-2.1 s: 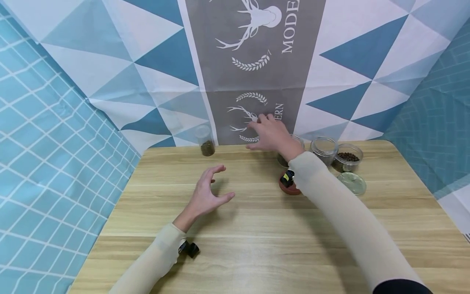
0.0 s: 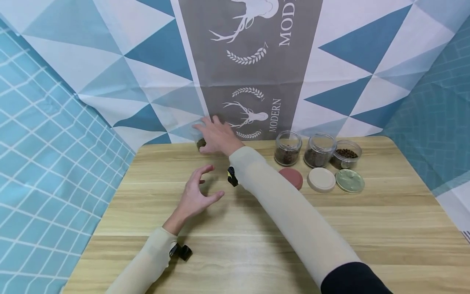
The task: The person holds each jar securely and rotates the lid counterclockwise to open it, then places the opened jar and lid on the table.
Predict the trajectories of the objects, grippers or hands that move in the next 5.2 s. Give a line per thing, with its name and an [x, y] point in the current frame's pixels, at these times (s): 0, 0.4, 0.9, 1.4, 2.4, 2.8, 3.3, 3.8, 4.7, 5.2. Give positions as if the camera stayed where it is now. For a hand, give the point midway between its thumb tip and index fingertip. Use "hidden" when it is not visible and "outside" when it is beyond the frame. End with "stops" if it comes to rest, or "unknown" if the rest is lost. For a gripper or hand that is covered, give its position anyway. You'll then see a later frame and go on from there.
small clear jar of coffee beans: [201, 143] [201, 143] [201, 143] [203, 144] [211, 154] [212, 155] [207, 148] [206, 145] [226, 150] [247, 157]
small translucent plastic lid: hidden hidden hidden hidden hidden hidden hidden [208, 135] [237, 145] [259, 154]
right hand: [191, 137] [186, 136] [188, 141] [191, 141] [196, 148] [196, 149] [195, 140] [199, 142] [224, 150] [246, 158]

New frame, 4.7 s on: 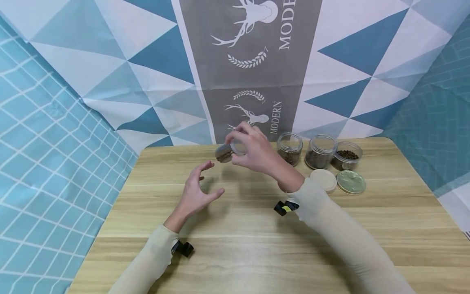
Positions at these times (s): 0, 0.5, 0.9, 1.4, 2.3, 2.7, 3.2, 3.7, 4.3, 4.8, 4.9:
small clear jar of coffee beans: [228, 152] [248, 159] [268, 163] [271, 168] [254, 181] [254, 180] [255, 179] [247, 176] [252, 178] stops
small translucent plastic lid: [238, 147] [260, 156] [281, 162] [286, 165] [270, 177] [268, 175] [268, 176] [258, 171] [264, 174] stops
left hand: [212, 176] [212, 175] [207, 175] [218, 174] [250, 177] [255, 180] [254, 183] [245, 179] [249, 180] [250, 184] [250, 185]
right hand: [226, 151] [247, 160] [269, 165] [272, 169] [257, 180] [255, 180] [254, 181] [258, 169] [254, 176] stops

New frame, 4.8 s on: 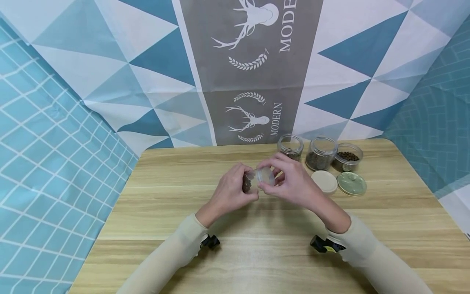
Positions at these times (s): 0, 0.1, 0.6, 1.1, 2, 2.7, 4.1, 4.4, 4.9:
small clear jar of coffee beans: [253, 180] [253, 181] [252, 187] [248, 179] [253, 179] [251, 186] [247, 172] [251, 175] [252, 177]
small translucent plastic lid: [266, 177] [266, 177] [264, 185] [259, 175] [264, 175] [263, 182] [260, 168] [265, 171] [264, 173]
left hand: [251, 185] [251, 186] [250, 196] [247, 186] [249, 185] [250, 191] [245, 177] [248, 180] [248, 183]
right hand: [255, 179] [255, 180] [256, 190] [258, 170] [255, 176] [255, 187] [254, 165] [253, 174] [254, 177]

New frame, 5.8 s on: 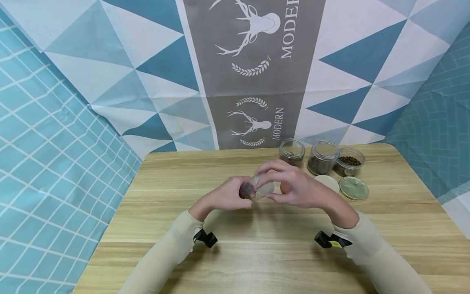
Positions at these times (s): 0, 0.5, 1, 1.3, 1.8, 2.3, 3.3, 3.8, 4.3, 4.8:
small clear jar of coffee beans: [253, 189] [249, 180] [250, 177] [254, 178] [254, 181] [253, 190] [245, 186] [242, 182] [231, 170] [229, 168]
small translucent plastic lid: [265, 186] [260, 175] [262, 173] [267, 174] [267, 177] [267, 187] [275, 182] [278, 176] [272, 169] [267, 177]
left hand: [249, 201] [248, 188] [245, 180] [248, 181] [250, 186] [251, 200] [243, 199] [238, 193] [233, 178] [232, 174]
right hand: [258, 194] [256, 174] [259, 167] [257, 176] [256, 181] [258, 192] [267, 187] [267, 179] [262, 170] [252, 181]

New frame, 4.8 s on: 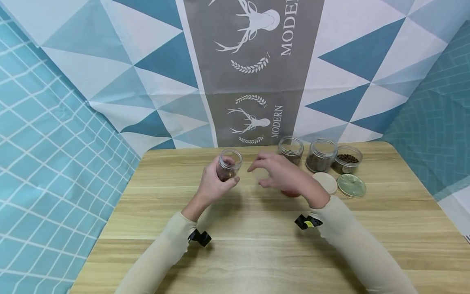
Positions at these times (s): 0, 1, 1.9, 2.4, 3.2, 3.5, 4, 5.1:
small clear jar of coffee beans: [228, 165] [227, 166] [229, 168] [231, 169] [228, 171] [228, 171] [234, 174] [250, 179]
small translucent plastic lid: [265, 174] [257, 186] [260, 186] [260, 185] [264, 187] stops
left hand: [231, 171] [231, 172] [233, 173] [235, 174] [232, 175] [232, 175] [235, 178] [247, 185]
right hand: [251, 178] [251, 191] [253, 191] [252, 191] [256, 166] [261, 156] [258, 163] [243, 180]

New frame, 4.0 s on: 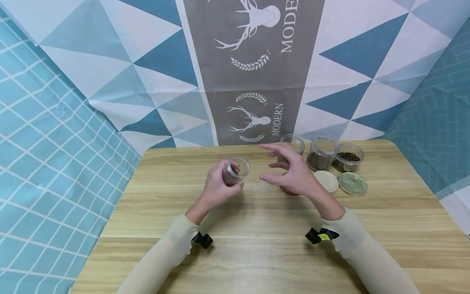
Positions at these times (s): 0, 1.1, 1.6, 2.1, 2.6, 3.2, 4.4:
small clear jar of coffee beans: [234, 172] [251, 177] [250, 177] [251, 176] [253, 163] [256, 147] [256, 155]
left hand: [236, 177] [247, 184] [248, 184] [246, 179] [234, 178] [229, 182] [222, 194]
right hand: [258, 162] [243, 178] [243, 179] [248, 173] [251, 157] [250, 140] [249, 143]

